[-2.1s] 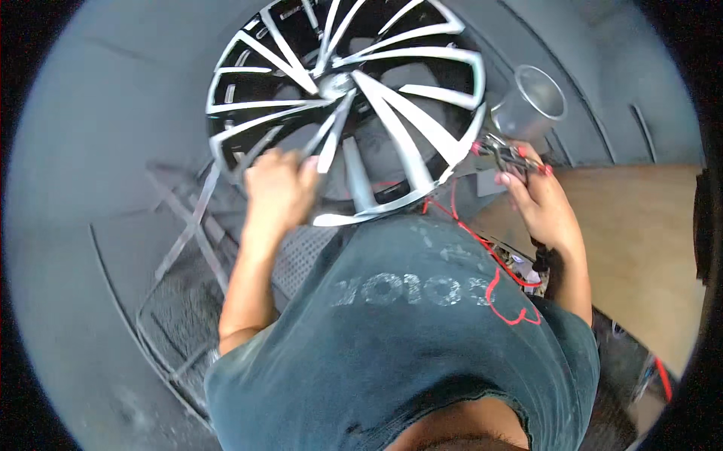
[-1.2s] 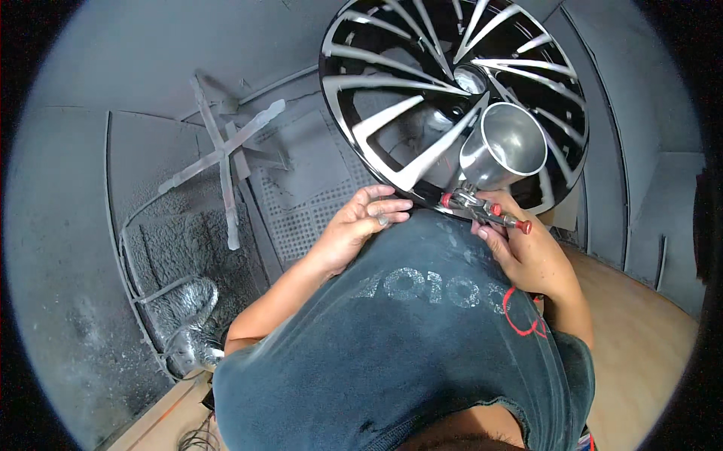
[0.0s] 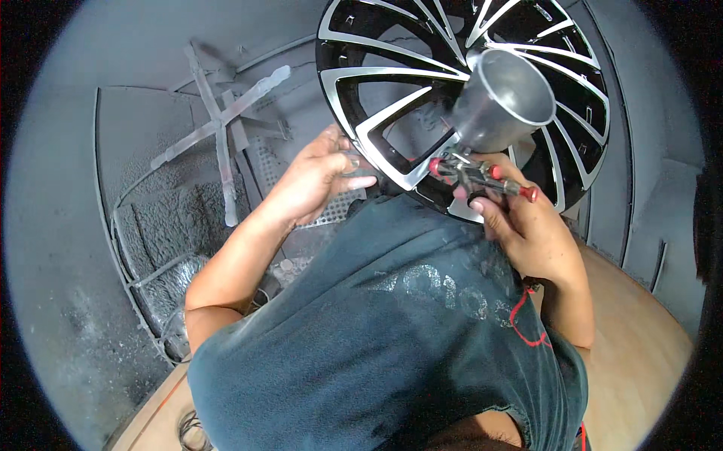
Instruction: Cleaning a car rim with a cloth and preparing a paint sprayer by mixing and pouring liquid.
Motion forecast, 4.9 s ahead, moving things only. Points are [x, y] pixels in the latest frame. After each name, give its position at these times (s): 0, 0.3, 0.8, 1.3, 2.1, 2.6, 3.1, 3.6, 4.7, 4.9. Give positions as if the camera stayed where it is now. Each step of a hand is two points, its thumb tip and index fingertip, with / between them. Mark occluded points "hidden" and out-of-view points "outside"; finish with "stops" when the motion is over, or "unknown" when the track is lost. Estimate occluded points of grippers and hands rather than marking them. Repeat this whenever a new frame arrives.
black and silver car rim: [469, 77] [465, 85] [472, 91] [466, 83] stops
spray gun with metal cup: [488, 138] [460, 113] [481, 128] [639, 166] [431, 226] [319, 350] [302, 380] [229, 330] [265, 372] [267, 366]
left hand: [352, 161]/[364, 128] [369, 194]/[382, 161] [327, 138]/[329, 106] [324, 172]/[325, 164] [346, 316]/[347, 314] [323, 369]/[294, 360] [305, 392]/[282, 386] [306, 386]/[299, 378] [267, 380]/[271, 375] [264, 372]/[269, 365]
right hand: [482, 199]/[471, 174] [459, 184]/[449, 154] [462, 198]/[450, 158] [590, 183]/[592, 155] [417, 264]/[412, 248] [343, 352]/[334, 344] [321, 383]/[318, 376] [252, 345]/[251, 340] [280, 376]/[271, 375] [280, 372]/[271, 369]

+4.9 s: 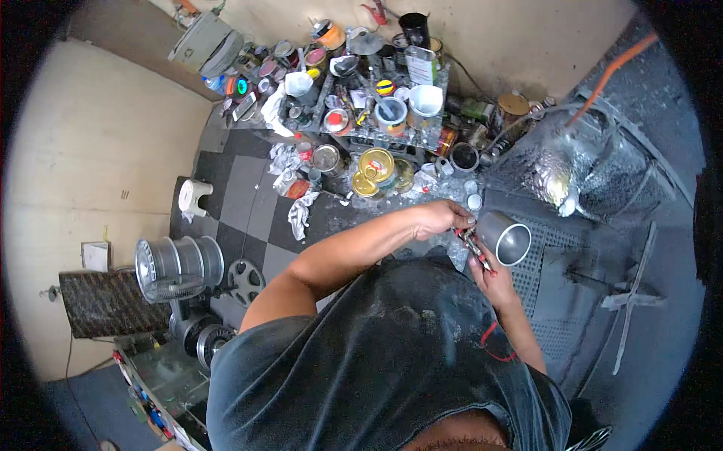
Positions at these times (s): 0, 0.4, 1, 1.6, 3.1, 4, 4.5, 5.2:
spray gun with metal cup: [488, 241] [610, 189] [592, 153] [589, 139] [589, 139] [589, 139] hidden hidden
left hand: [473, 220]/[473, 227] [418, 252]/[420, 244] [411, 189]/[413, 184] [429, 71]/[438, 59] [429, 67]/[432, 62] [416, 240]/[422, 246] [415, 311]/[417, 308] [282, 368]/[282, 367]
right hand: [474, 261]/[477, 241] [572, 181]/[579, 183] [578, 136]/[585, 149] [472, 224]/[475, 219] [428, 280]/[438, 282] [345, 310]/[340, 293] [324, 306]/[324, 300] [259, 320]/[259, 316]

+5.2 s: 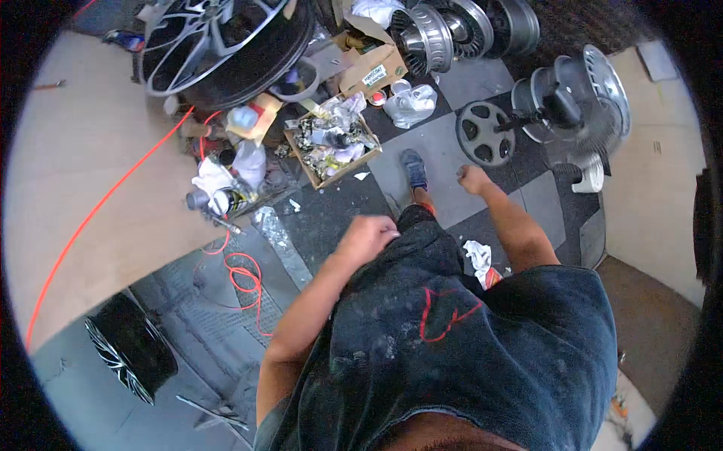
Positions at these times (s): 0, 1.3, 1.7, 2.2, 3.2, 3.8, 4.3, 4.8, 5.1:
rectangular tin with green label: hidden [422, 95] [422, 95] [422, 95] [432, 97] [425, 151] [426, 216] stops
left hand: [394, 231]/[394, 227] [491, 189]/[493, 181] [490, 190]/[490, 179] [491, 191]/[489, 181] [486, 188]/[484, 178] [426, 178]/[408, 162] [431, 239]/[417, 227] [434, 234]/[418, 227] [427, 232]/[416, 229]
right hand: [459, 174]/[461, 173] [425, 107]/[426, 106] [435, 122]/[438, 117] [436, 114]/[431, 110] [445, 109]/[440, 91] [437, 149]/[424, 139] [408, 118]/[413, 119] [413, 116]/[420, 116] [409, 122]/[413, 118]

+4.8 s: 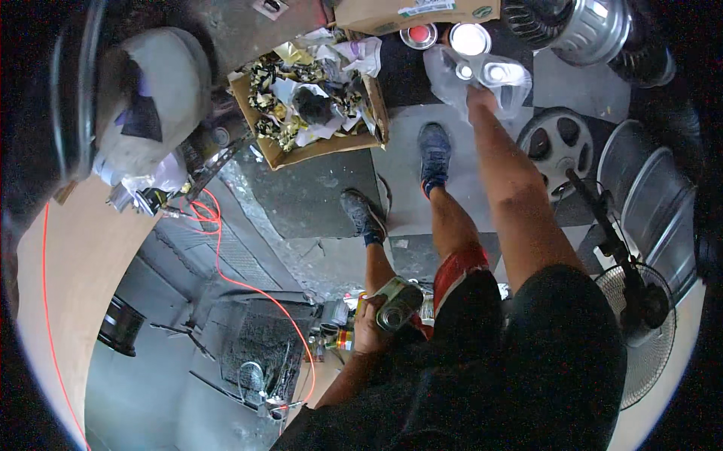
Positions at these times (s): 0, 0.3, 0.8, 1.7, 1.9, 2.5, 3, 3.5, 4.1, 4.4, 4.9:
rectangular tin with green label: [396, 304] [394, 303] [402, 303] [323, 354] [340, 359] [420, 364] [439, 359] [442, 365] [393, 387] [366, 391] [355, 371]
small dark bottle: [464, 72] [470, 72] [485, 91] [496, 291] [456, 293] [251, 306] [263, 308] [301, 335] [342, 379] [359, 412] [344, 399]
left hand: [392, 319]/[380, 300] [385, 313]/[377, 300] [382, 310]/[381, 297] [342, 349]/[319, 344] [357, 358]/[337, 355] [432, 359]/[430, 361] [441, 353]/[453, 354] [443, 360]/[454, 361] [401, 386]/[399, 385] [374, 395]/[371, 393] [386, 387]/[388, 386]
right hand: [464, 83]/[474, 84] [454, 82]/[463, 76] [484, 86]/[477, 88] [512, 224]/[525, 196] [481, 224]/[485, 190] [255, 282]/[239, 267] [261, 286]/[251, 278] [294, 311]/[289, 304] [332, 362]/[329, 359] [352, 391]/[351, 391] [347, 375]/[339, 373]

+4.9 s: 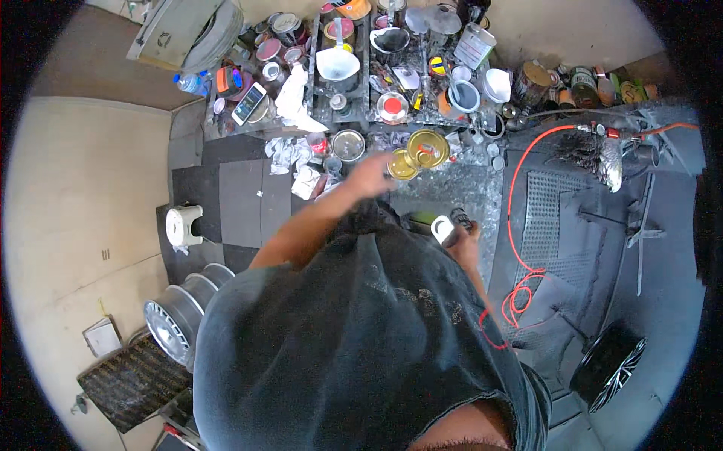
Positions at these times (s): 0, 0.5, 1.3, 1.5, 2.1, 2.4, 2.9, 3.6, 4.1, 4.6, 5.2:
rectangular tin with green label: [432, 227] [468, 236] [507, 246] [535, 247] [502, 204] [445, 168] [357, 137] [332, 104] stops
small dark bottle: [461, 219] hidden hidden hidden [525, 197] [460, 144] [416, 150] [449, 183] [494, 133] [495, 152] [503, 134]
small clear glass bottle: [339, 105] [332, 99] [471, 29] stops
left hand: [392, 183]/[392, 157] [343, 120]/[336, 99] [458, 50]/[464, 47] [453, 54]/[453, 50] [456, 183]/[460, 175] [428, 167]/[435, 154] [356, 154]/[354, 131] [333, 123]/[319, 93] [325, 196]/[317, 192] [465, 145]/[459, 147] [463, 131]/[452, 130]
right hand: [440, 241]/[455, 228] [467, 311]/[479, 307] [504, 262]/[515, 260] [530, 262]/[541, 260] [513, 217]/[520, 205] [461, 180]/[460, 154] [413, 172]/[417, 153] [448, 191]/[457, 177] [489, 135]/[503, 128] [496, 158]/[505, 148] [504, 140]/[511, 129]

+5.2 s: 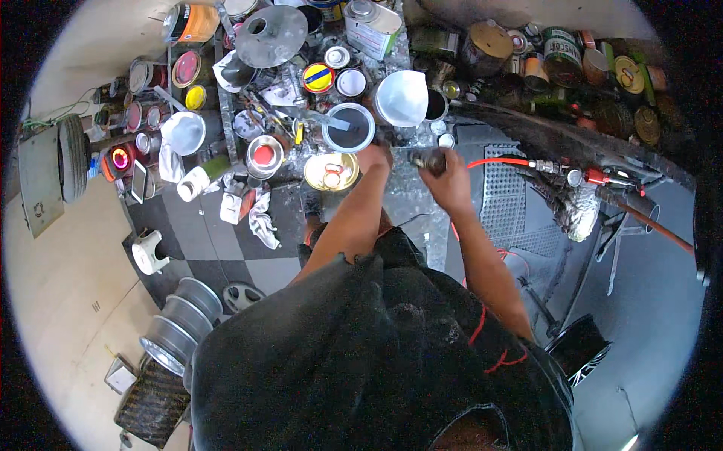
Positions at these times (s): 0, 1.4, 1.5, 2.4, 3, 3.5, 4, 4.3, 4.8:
rectangular tin with green label: [203, 177] [203, 177] [203, 177] [212, 165] [217, 164] stops
thin metal prying tool: hidden [244, 191] [232, 190] [226, 193] [219, 187] [221, 185] [242, 190] [279, 224] [296, 256]
left hand: [384, 141]/[371, 139] [265, 233]/[263, 230] [238, 228]/[237, 226] [208, 183]/[197, 167] [206, 186]/[195, 171] [205, 185]/[194, 171] [197, 179]/[190, 164] [192, 184]/[190, 180] [172, 145]/[164, 140]
right hand: [426, 172]/[440, 153] [252, 201]/[259, 198] [234, 199]/[243, 197] [225, 196]/[230, 192] [221, 201]/[231, 198] [224, 195]/[230, 194] [238, 197]/[246, 197] [283, 233]/[287, 231] [294, 264]/[298, 253]

